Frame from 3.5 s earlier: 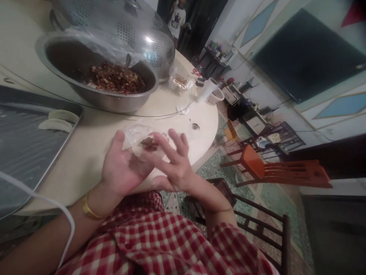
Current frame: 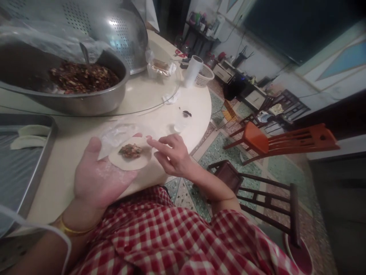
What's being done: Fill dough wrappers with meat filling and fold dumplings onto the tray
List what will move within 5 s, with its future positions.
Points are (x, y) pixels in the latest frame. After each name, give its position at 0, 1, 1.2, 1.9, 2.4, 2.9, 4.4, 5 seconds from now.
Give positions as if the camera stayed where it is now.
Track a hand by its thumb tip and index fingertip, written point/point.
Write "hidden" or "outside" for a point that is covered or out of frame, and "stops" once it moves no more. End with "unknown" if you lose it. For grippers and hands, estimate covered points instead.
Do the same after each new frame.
round dumpling wrapper with meat filling: (130, 154) (129, 156) (127, 156) (127, 156) (122, 150) (122, 144) (129, 159) (131, 164)
left hand: (97, 137)/(127, 129) (93, 138)/(129, 132) (90, 139)/(129, 133) (92, 136)/(132, 133) (93, 130)/(122, 132) (94, 124)/(123, 126) (100, 138)/(132, 131) (92, 140)/(133, 131)
right hand: (156, 153)/(146, 142) (167, 150)/(167, 153) (165, 157)/(176, 164) (155, 165)/(156, 160) (175, 99)/(177, 93) (175, 101)/(175, 102) (145, 169)/(141, 170) (144, 169)/(148, 165)

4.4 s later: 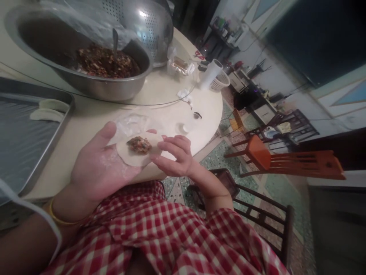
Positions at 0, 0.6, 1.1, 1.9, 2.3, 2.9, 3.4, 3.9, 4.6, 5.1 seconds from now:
round dumpling wrapper with meat filling: (139, 148) (140, 154) (142, 157) (137, 156) (138, 156) (143, 162) (148, 153) (144, 154) (141, 155) (137, 153)
left hand: (117, 122)/(145, 122) (112, 123)/(148, 121) (135, 136)/(158, 135) (153, 156)/(150, 153) (156, 162)/(151, 159) (152, 149)/(152, 157) (149, 148)/(155, 140) (146, 148)/(145, 136) (146, 164)/(140, 154) (136, 157)/(137, 154)
right hand: (152, 161)/(149, 162) (149, 161)/(153, 158) (146, 176)/(147, 176) (142, 165)/(139, 171) (140, 169)/(140, 168) (150, 157)/(148, 149) (146, 155)/(158, 131) (140, 157)/(142, 149) (151, 147)/(152, 148) (140, 161)/(139, 142)

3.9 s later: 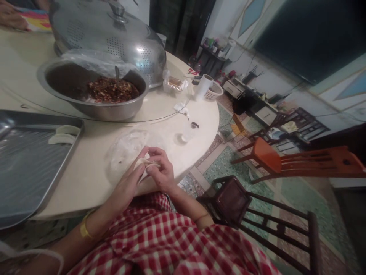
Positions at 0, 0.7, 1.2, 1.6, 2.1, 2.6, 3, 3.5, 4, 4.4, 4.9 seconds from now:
round dumpling wrapper with meat filling: (145, 166) (142, 167) (138, 166) (139, 170) (136, 171) (135, 172) (134, 170) (135, 167) (134, 167) (133, 170) (135, 167)
left hand: (146, 160)/(146, 149) (146, 175)/(141, 166) (138, 169)/(138, 166) (137, 169)/(139, 167) (129, 169)/(134, 164) (131, 170)/(133, 165) (132, 167)/(133, 168) (129, 166)/(133, 166) (132, 167)/(133, 169) (133, 164)/(132, 167) (133, 165)/(136, 167)
right hand: (142, 169)/(143, 162) (150, 158)/(152, 160) (140, 172)/(140, 155) (137, 174)/(136, 162) (142, 170)/(141, 160) (141, 169)/(140, 167) (140, 167)/(141, 164) (139, 163)/(140, 162) (136, 166)/(137, 165) (130, 173)/(135, 166) (134, 166)/(137, 160)

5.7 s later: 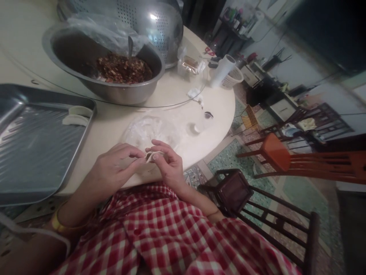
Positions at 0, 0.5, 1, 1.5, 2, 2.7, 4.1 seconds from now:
left hand: (144, 158)/(144, 160) (145, 157)/(144, 156) (147, 158)/(146, 155) (144, 156)/(142, 149) (142, 155)/(139, 159) (143, 155)/(139, 147) (156, 150)/(155, 148)
right hand: (152, 155)/(150, 151) (149, 159)/(146, 157) (150, 154)/(146, 151) (156, 153)/(151, 143) (157, 155)/(153, 143) (160, 154)/(152, 143) (162, 148)/(155, 128)

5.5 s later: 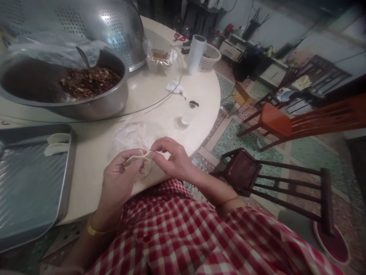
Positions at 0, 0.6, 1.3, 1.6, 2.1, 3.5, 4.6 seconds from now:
round dumpling wrapper with meat filling: (140, 160) (140, 161) (139, 160) (138, 160) (142, 160) (144, 158) (147, 157)
left hand: (142, 158)/(139, 157) (143, 158)/(140, 157) (145, 157)/(139, 153) (144, 156)/(139, 150) (142, 155)/(143, 155) (148, 155)/(144, 155) (149, 156)/(147, 154)
right hand: (150, 153)/(150, 157) (145, 154)/(147, 157) (140, 153)/(143, 159) (143, 156)/(137, 160) (154, 156)/(151, 153) (151, 155)/(154, 160) (155, 154)/(154, 156)

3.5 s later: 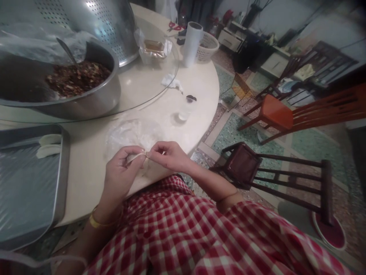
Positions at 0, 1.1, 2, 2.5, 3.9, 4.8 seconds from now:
round dumpling wrapper with meat filling: (140, 157) (143, 156) (143, 156) (145, 158) (146, 154) (148, 155)
right hand: (146, 154)/(151, 158) (151, 152)/(150, 154) (151, 154)/(149, 154) (150, 158)/(147, 159) (151, 156)/(151, 152) (149, 156)/(145, 150)

